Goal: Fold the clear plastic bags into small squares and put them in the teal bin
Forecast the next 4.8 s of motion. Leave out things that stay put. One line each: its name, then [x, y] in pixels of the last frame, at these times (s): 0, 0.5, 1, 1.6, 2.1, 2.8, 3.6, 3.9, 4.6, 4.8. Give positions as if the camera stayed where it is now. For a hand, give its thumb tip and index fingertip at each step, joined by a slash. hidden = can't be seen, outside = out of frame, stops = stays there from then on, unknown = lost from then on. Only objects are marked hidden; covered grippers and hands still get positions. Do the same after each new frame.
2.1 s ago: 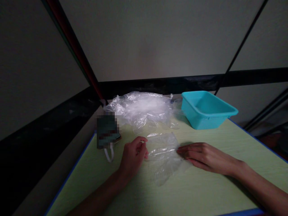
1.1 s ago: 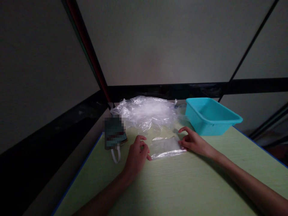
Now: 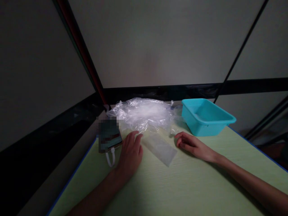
folded clear plastic bag: [160, 149] [159, 145] [158, 146] [158, 146] [163, 151] [163, 151] [166, 154] [165, 157] [166, 150] [164, 147]
left hand: [140, 147]/[145, 138] [174, 192]/[177, 157] [176, 193]/[176, 157] [173, 191]/[175, 158] [156, 164]/[160, 146] [151, 157]/[157, 154] [155, 161]/[161, 160] [154, 161]/[162, 160] [154, 159]/[157, 144] [153, 155]/[152, 139]
right hand: [180, 144]/[175, 141] [184, 157]/[178, 156] [184, 157]/[177, 154] [182, 159]/[176, 157] [181, 158]/[176, 157] [180, 152]/[181, 155] [180, 158]/[186, 163] [183, 173]/[180, 174] [175, 149]/[177, 152] [170, 137]/[172, 141]

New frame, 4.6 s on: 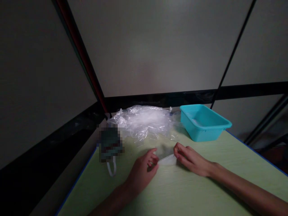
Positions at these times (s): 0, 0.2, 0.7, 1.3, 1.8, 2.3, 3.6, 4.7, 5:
folded clear plastic bag: [166, 157] [165, 153] [165, 154] [160, 155] [164, 160] [164, 160] [166, 156] [168, 162] [165, 158]
left hand: [155, 166]/[158, 151] [154, 162]/[152, 145] [155, 159]/[150, 141] [153, 155]/[153, 144] [170, 175]/[166, 152] [170, 179]/[165, 153] [161, 160]/[161, 163] [164, 164]/[168, 157] [161, 158]/[164, 154]
right hand: [176, 155]/[177, 158] [170, 142]/[172, 147] [171, 147]/[169, 143] [160, 173]/[160, 149] [161, 172]/[160, 149] [160, 174]/[160, 150] [173, 153]/[174, 157] [168, 157]/[170, 147] [167, 157]/[171, 148]

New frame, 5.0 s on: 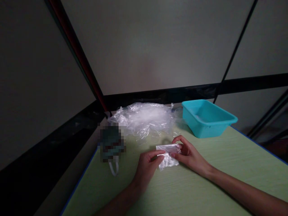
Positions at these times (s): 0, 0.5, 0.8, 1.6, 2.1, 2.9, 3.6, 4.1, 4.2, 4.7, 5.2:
folded clear plastic bag: [168, 156] [167, 154] [167, 154] [168, 155] [172, 147] [165, 156] [170, 163] [172, 162] [173, 160] [176, 152] [175, 151]
left hand: [165, 156]/[167, 152] [163, 154]/[164, 148] [164, 156]/[164, 147] [166, 157]/[160, 141] [164, 153]/[156, 137] [161, 146]/[167, 145] [166, 160]/[171, 154] [168, 165]/[172, 160] [169, 165]/[172, 161] [171, 165]/[177, 160] [172, 165]/[176, 162]
right hand: [171, 155]/[175, 146] [172, 155]/[173, 145] [171, 155]/[169, 150] [171, 156]/[167, 140] [174, 146]/[174, 132] [174, 165]/[163, 160] [171, 152]/[169, 153] [171, 152]/[173, 159] [172, 149]/[174, 156] [176, 141]/[174, 145] [177, 139]/[174, 144]

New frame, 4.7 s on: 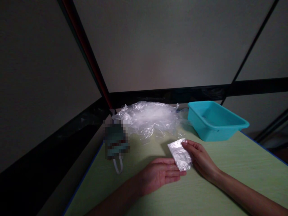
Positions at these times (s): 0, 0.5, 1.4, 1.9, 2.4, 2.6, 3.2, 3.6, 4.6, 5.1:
folded clear plastic bag: [180, 155] [180, 154] [226, 114] [231, 106] [229, 121] [228, 130] [210, 154] [208, 156] [212, 113] [212, 113]
teal plastic bin: [216, 121] [216, 121] [216, 121] [219, 116] [226, 124] [230, 136] [236, 146] [233, 148] [223, 119] [218, 118]
left hand: [175, 167]/[181, 163] [177, 167]/[180, 164] [199, 124]/[193, 124] [206, 120]/[200, 120] [200, 126]/[199, 121] [197, 133]/[196, 127] [200, 139]/[198, 132] [198, 140]/[197, 133] [205, 122]/[199, 120] [207, 115]/[206, 117]
right hand: [181, 143]/[179, 147] [182, 141]/[179, 146] [229, 101]/[228, 104] [231, 100]/[232, 99] unknown

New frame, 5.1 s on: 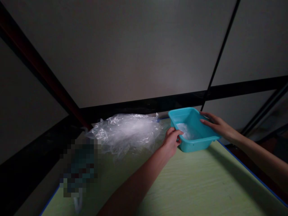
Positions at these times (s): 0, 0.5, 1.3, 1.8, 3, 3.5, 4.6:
loose clear plastic bag: hidden hidden hidden [132, 130] [135, 174] [151, 154] [135, 195]
left hand: [183, 128]/[181, 130] [182, 123]/[181, 123] [144, 184]/[144, 180] [137, 175]/[135, 174] [118, 181]/[133, 169] [122, 181]/[139, 169] [131, 197]/[139, 160]
right hand: [200, 119]/[198, 114] [197, 115]/[195, 112] [150, 141]/[149, 136] [137, 123]/[139, 118] [151, 183]/[154, 186] [173, 149]/[170, 145] [150, 176]/[154, 177]

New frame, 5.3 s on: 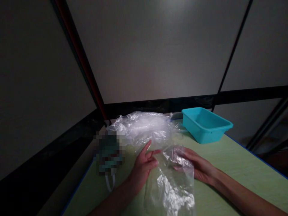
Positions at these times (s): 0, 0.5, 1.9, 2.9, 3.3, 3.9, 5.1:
loose clear plastic bag: [171, 182] [168, 180] [168, 166] [167, 163] [164, 162] [169, 168] [168, 163]
left hand: [159, 162]/[151, 141] [156, 157]/[145, 140] [151, 155]/[141, 142] [150, 153]/[140, 142] [147, 151]/[138, 141] [150, 153]/[142, 145] [145, 151]/[135, 143]
right hand: [181, 155]/[176, 150] [187, 165]/[186, 157] [192, 147]/[188, 142] [188, 137]/[186, 139] [182, 148]/[183, 140] [181, 155]/[181, 139] [181, 157]/[182, 142]

